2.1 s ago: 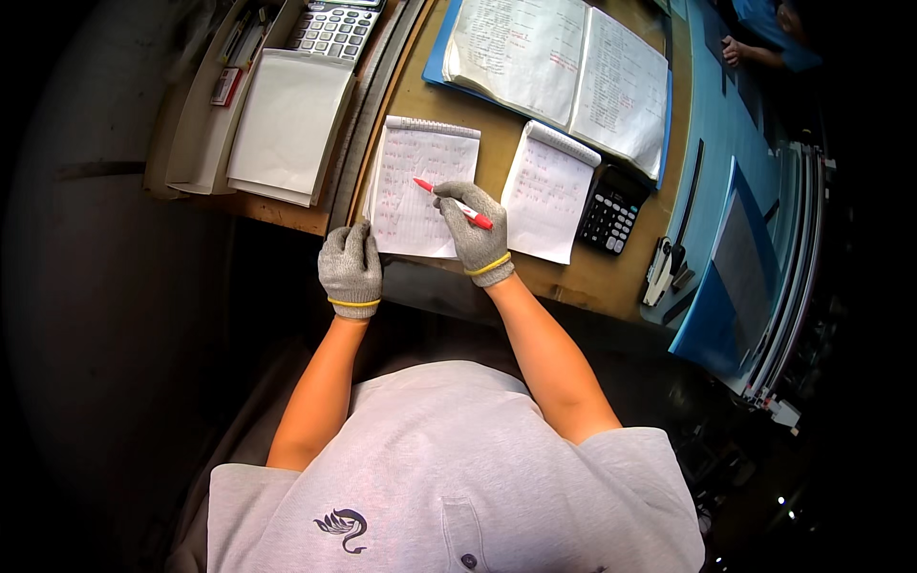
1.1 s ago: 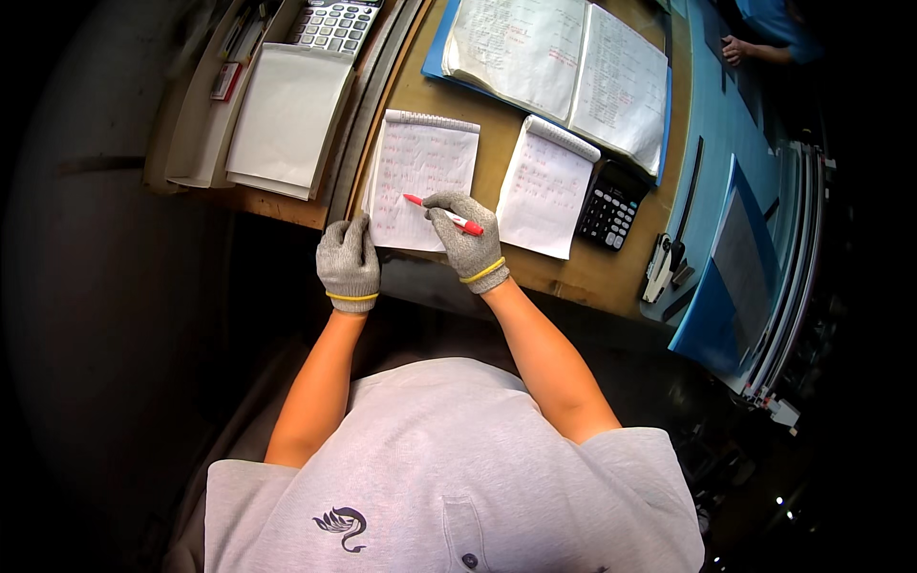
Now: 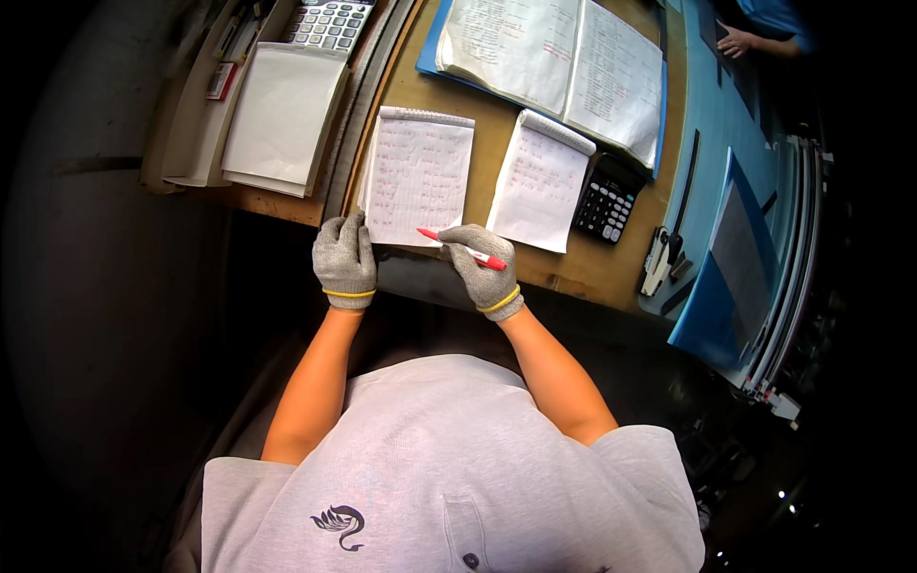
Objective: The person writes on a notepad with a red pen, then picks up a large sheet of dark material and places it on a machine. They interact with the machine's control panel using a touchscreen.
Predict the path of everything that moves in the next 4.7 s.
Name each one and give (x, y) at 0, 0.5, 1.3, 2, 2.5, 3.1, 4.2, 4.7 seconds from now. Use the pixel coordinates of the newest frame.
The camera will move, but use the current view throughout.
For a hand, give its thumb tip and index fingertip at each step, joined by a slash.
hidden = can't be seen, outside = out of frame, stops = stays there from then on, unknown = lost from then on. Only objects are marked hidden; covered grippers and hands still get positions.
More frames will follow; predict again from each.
red and white pen: (461, 248) (441, 239) (476, 238) (496, 237) (495, 213) (493, 211) (438, 171) (443, 118)
left hand: (362, 228)/(358, 213) (384, 233)/(359, 215) stops
right hand: (451, 247)/(445, 238) (422, 234)/(424, 227) (455, 224)/(456, 225) (478, 224)/(479, 222) (476, 199)/(477, 199) (469, 206)/(470, 193) (426, 176)/(425, 166) (425, 133)/(429, 116)

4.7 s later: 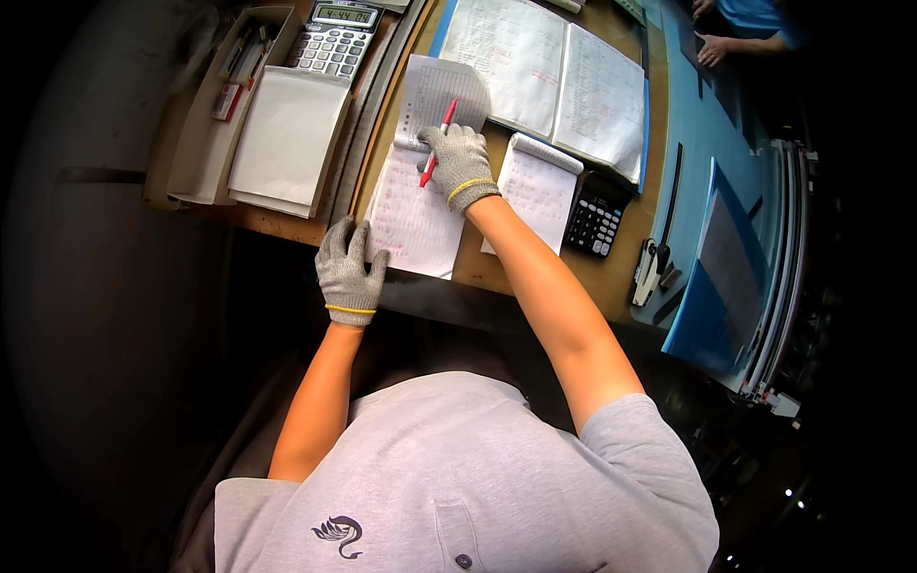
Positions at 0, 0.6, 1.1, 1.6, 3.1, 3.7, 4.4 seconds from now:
red and white pen: (438, 143) (484, 189) (552, 249) (596, 233) (638, 325) (641, 331) (626, 328)
spiral notepad filled with red writing: (418, 209) (446, 248) (447, 188) (455, 188) stops
left hand: (380, 253)/(362, 223) (407, 277)/(404, 260) (405, 200)/(398, 197) (357, 195)/(344, 193) (466, 254)/(447, 254) (492, 268)/(480, 281) (404, 273)/(410, 252)
right hand: (423, 158)/(426, 142) (459, 200)/(464, 177) (529, 247)/(549, 232) (576, 226)/(596, 220) (633, 319)/(638, 320) (636, 323)/(644, 318) (619, 313)/(626, 317)

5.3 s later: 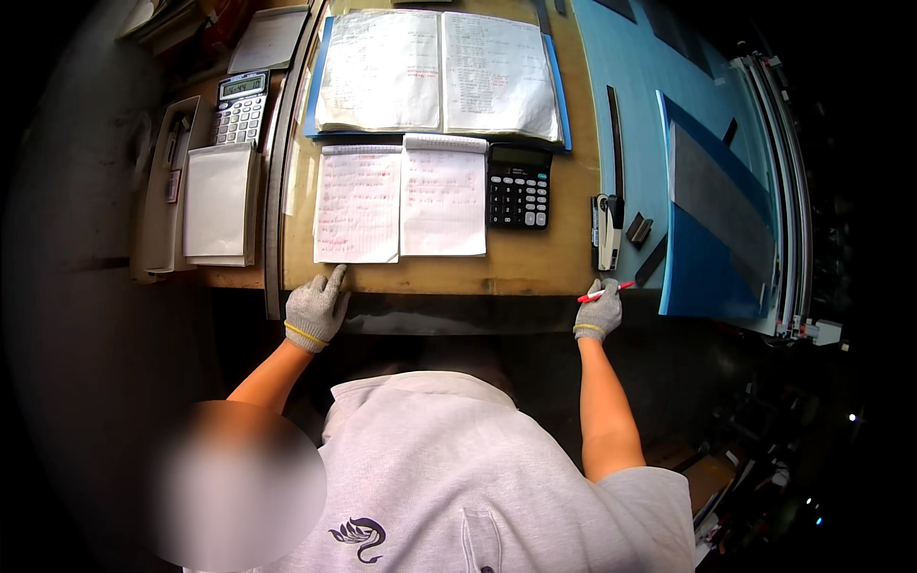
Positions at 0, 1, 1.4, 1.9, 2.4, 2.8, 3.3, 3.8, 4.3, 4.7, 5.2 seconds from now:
red and white pen: (606, 292) (607, 292) (608, 292) (607, 292) (607, 292) (608, 293) (595, 286) (589, 283) stops
left hand: (345, 294)/(342, 265) (343, 295)/(342, 264) (341, 294)/(342, 263) (341, 294)/(343, 263) (344, 294)/(343, 264) (343, 295)/(342, 264) (330, 291)/(332, 260) (335, 285)/(332, 261) stops

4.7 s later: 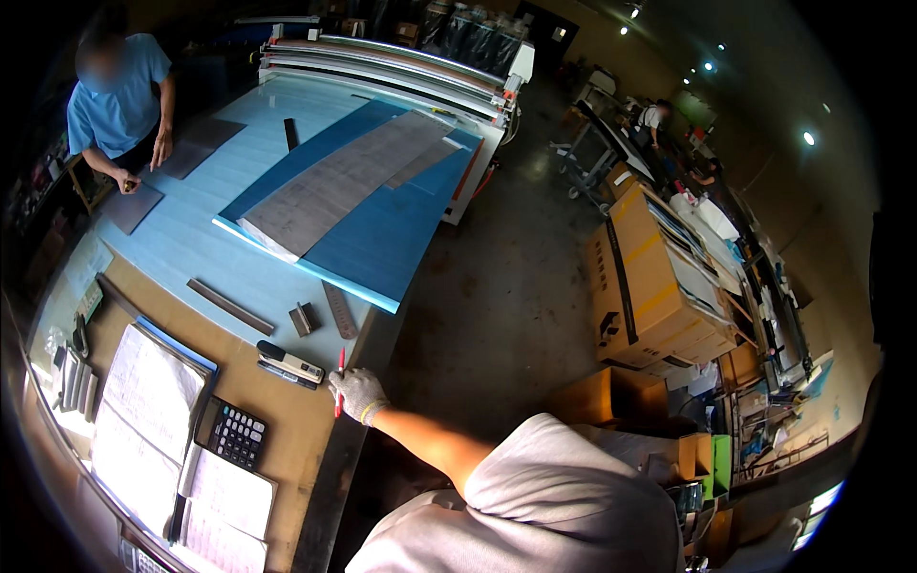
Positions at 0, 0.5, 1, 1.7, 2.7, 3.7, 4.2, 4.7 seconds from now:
red and white pen: (340, 381) (340, 383) (339, 381) (343, 380) (355, 365) stops
right hand: (332, 387)/(339, 383) (332, 386)/(339, 382) (331, 385)/(338, 381) (333, 383)/(341, 380) (343, 371)/(348, 365) stops

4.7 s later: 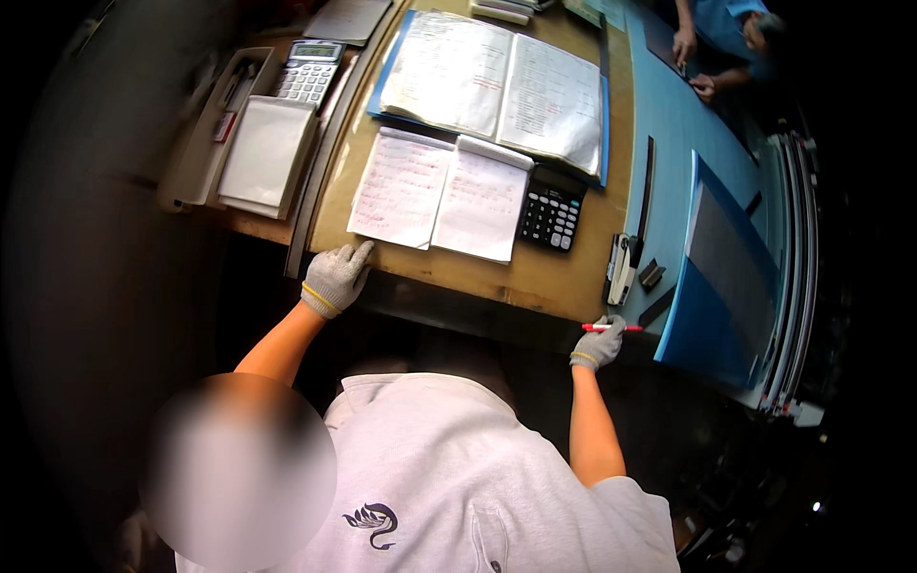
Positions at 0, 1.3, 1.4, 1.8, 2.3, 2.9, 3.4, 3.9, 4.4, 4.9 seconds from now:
red and white pen: (612, 328) (567, 233) (573, 242) (576, 246) (580, 241) (579, 242) (581, 241) (579, 229) (578, 241) (581, 246)
rubber-banded bundle of dark sheets: hidden (393, 570) (393, 570) (385, 565) (442, 569) stops
rubber-banded bundle of dark sheets: hidden hidden hidden hidden (390, 561) (387, 560) (398, 569) (391, 571) (389, 564) outside
left hand: (365, 268)/(371, 242) (422, 555)/(418, 565) (409, 555)/(403, 570) (393, 548)/(380, 569) (459, 548)/(444, 569) (406, 548)/(385, 565) (411, 560)/outside (402, 567)/(393, 569) (404, 550)/(385, 568) (399, 568)/outside
right hand: (602, 316)/(610, 318) (570, 235)/(568, 233) (573, 246)/(572, 243) (573, 251)/(575, 245) (575, 248)/(576, 241) (573, 249)/(576, 242) (576, 246)/(577, 242) (578, 234)/(575, 232) (576, 245)/(578, 240) (580, 250)/(581, 249)

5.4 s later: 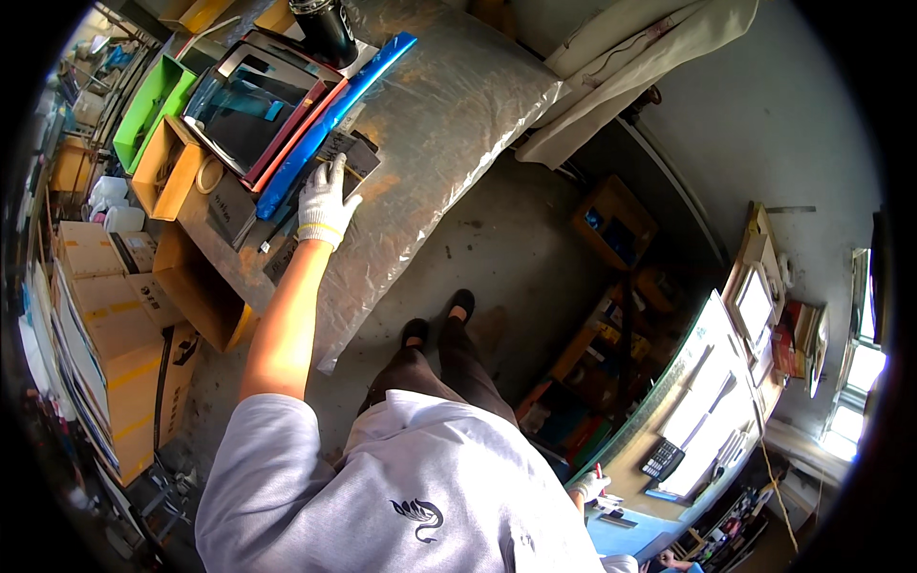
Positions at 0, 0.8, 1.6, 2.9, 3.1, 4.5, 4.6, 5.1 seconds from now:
red and white pen: (599, 476) (598, 473) (598, 469) (555, 375) (549, 379) (506, 403) stops
larger banded stack of dark film: (363, 143) (384, 119) (411, 252) (493, 362) (498, 375) (462, 408) (461, 408) (452, 422)
left hand: (353, 194)/(339, 153) (367, 138)/(368, 128) (399, 280)/(395, 255) (459, 396)/(467, 318) (454, 382)/(502, 330) (448, 392)/(462, 336) (448, 392)/(462, 337) (436, 379)/(447, 356)
right hand: (598, 474)/(598, 476) (597, 472)/(597, 472) (606, 457)/(604, 459) (526, 352)/(540, 357) (518, 358)/(535, 366) (445, 423)/(465, 387) (445, 422)/(465, 386) (449, 430)/(462, 401)

